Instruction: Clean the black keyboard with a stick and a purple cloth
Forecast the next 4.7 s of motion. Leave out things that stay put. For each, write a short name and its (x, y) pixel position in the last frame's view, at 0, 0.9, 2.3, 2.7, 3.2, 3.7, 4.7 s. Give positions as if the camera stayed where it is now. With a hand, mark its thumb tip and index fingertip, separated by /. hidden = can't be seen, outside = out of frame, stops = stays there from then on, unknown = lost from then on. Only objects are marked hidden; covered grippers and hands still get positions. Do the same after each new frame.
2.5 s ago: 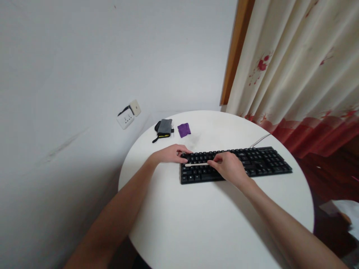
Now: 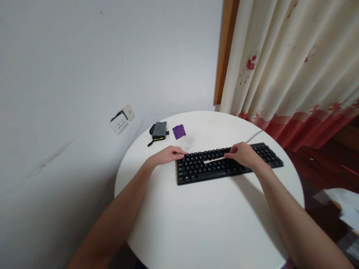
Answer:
white toothbrush-like cleaning stick: (217, 159) (213, 159) (211, 159) (221, 156) (208, 158) (229, 155) (218, 156)
left hand: (185, 157)/(188, 156) (185, 157)/(188, 156) (181, 156)/(185, 155) (178, 155)/(183, 154) stops
right hand: (226, 155)/(231, 157) (222, 155)/(228, 157) (219, 154)/(224, 157) (228, 152)/(233, 154) (217, 155)/(222, 158) (237, 151)/(241, 153) (226, 153)/(232, 155)

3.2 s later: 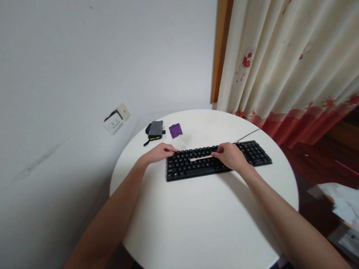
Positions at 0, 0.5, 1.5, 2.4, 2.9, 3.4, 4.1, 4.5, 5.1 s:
white toothbrush-like cleaning stick: (204, 157) (225, 153) (214, 155) (243, 150) (271, 145) (264, 146) (247, 150) (244, 151) (215, 155)
right hand: (212, 154)/(218, 156) (233, 149)/(237, 150) (222, 151)/(228, 153) (253, 147)/(259, 148) (280, 141)/(288, 144) (274, 142)/(281, 144) (256, 146)/(262, 148) (253, 147)/(261, 150) (224, 151)/(232, 154)

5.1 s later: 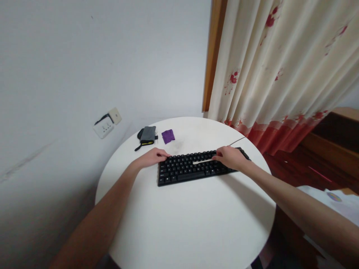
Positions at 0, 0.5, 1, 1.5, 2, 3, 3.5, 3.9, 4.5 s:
white toothbrush-like cleaning stick: (206, 161) (169, 166) (167, 171) (175, 171) (181, 170) (184, 168) (220, 163) (231, 161) (245, 158)
right hand: (214, 157)/(221, 160) (176, 161)/(184, 161) (176, 165)/(182, 166) (183, 166)/(190, 168) (190, 166)/(197, 168) (194, 163)/(200, 165) (229, 159)/(236, 162) (239, 157)/(247, 160) (252, 154)/(260, 156)

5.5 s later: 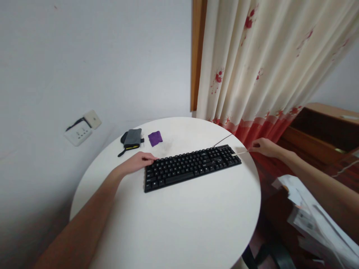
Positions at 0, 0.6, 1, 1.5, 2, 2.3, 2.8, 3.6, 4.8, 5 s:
white toothbrush-like cleaning stick: (243, 152) (233, 155) (222, 158) (222, 158) (222, 159) (223, 158) (216, 160) (156, 176) (179, 175) (184, 173)
right hand: (247, 150)/(256, 151) (237, 153)/(245, 155) (227, 153)/(236, 156) (228, 153)/(236, 157) (229, 154)/(236, 158) (229, 154)/(235, 158) (223, 156)/(229, 159) (165, 169)/(173, 172) (187, 169)/(194, 173) (192, 168)/(199, 172)

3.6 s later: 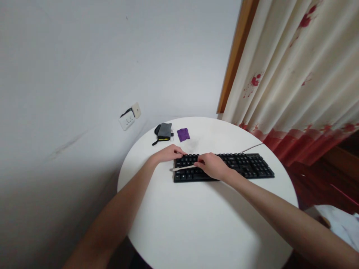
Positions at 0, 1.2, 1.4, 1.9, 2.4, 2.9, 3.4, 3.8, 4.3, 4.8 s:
white toothbrush-like cleaning stick: (186, 167) (207, 171) (211, 171) (243, 169) (265, 167) (282, 167) (263, 170) (271, 168) (282, 170) (290, 177)
right hand: (195, 163)/(201, 167) (216, 168)/(222, 173) (221, 168)/(227, 173) (252, 166)/(259, 171) (275, 164)/(280, 170) (292, 165)/(294, 169) (273, 167)/(280, 173) (279, 165)/(283, 170) (295, 171)/(293, 175) (305, 180)/(300, 183)

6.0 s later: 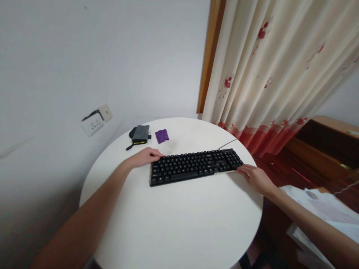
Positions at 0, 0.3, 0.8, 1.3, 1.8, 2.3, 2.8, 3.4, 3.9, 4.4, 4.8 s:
white toothbrush-like cleaning stick: (228, 172) (246, 169) (254, 167) (225, 171) (184, 181) (159, 191) (179, 185) (168, 193) (191, 182) (176, 186) (216, 179)
right hand: (240, 172)/(236, 174) (257, 170)/(254, 171) (264, 168)/(261, 170) (235, 170)/(233, 173) (197, 178)/(198, 182) (175, 191)/(177, 194) (192, 185)/(194, 190) (183, 193)/(186, 198) (203, 182)/(205, 187) (189, 186)/(191, 191) (227, 182)/(229, 187)

